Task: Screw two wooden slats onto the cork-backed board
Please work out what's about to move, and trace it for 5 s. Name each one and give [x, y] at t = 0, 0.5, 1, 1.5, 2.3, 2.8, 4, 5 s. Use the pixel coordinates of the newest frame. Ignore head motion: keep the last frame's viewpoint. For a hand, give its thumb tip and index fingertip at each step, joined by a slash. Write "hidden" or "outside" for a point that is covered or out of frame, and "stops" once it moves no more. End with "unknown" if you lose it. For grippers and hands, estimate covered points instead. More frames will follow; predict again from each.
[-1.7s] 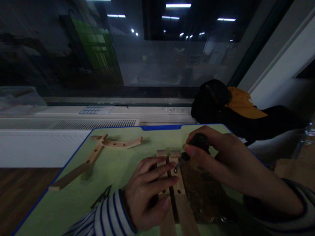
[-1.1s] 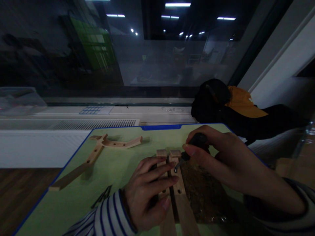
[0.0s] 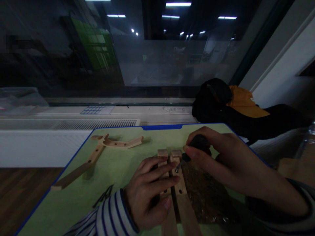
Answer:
black-handled screwdriver: [193, 149] [193, 150] [193, 150] [192, 150] [190, 150] [186, 153] stops
right hand: [188, 150]/[191, 151] [187, 152]/[190, 152] [188, 152]/[189, 152] [188, 153]/[190, 155] [179, 156]/[186, 154] [182, 161]/[174, 141] [191, 162]/[180, 142] [191, 160]/[176, 141]

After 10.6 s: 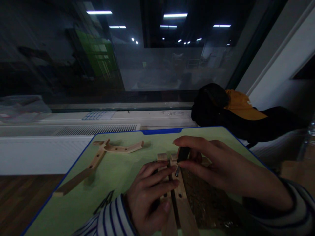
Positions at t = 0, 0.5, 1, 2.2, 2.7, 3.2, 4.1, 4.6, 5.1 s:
black-handled screwdriver: [182, 156] [183, 155] [183, 155] [189, 161] [182, 157] [182, 154] stops
left hand: [169, 201]/[182, 184] [170, 201]/[182, 183] [170, 202]/[182, 184] [187, 169]/[174, 157] [189, 165]/[179, 162] [187, 163]/[179, 162] [185, 163]/[180, 164] [187, 163]/[183, 164] [184, 163]/[183, 168]
right hand: [185, 166]/[174, 144] [186, 165]/[173, 140] [185, 165]/[174, 140] [197, 158]/[174, 140] [192, 159]/[172, 140] [189, 157]/[176, 139] [186, 159]/[173, 141] stops

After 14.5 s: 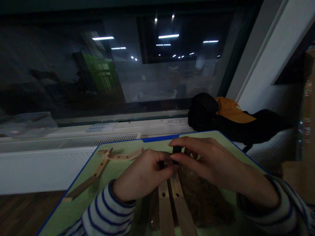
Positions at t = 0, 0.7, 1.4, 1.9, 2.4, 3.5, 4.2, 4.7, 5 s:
left hand: [176, 166]/[178, 172] [176, 166]/[175, 174] [177, 163]/[177, 167] [177, 163]/[177, 168] [178, 163]/[176, 165] [176, 162]/[176, 166] [177, 164]/[176, 168] [176, 164]/[175, 170] [176, 164]/[175, 171]
right hand: [175, 158]/[168, 146] [176, 160]/[168, 146] [179, 155]/[166, 140] [178, 155]/[167, 142] [177, 152]/[168, 142] [177, 155]/[166, 141] [175, 155]/[167, 145] stops

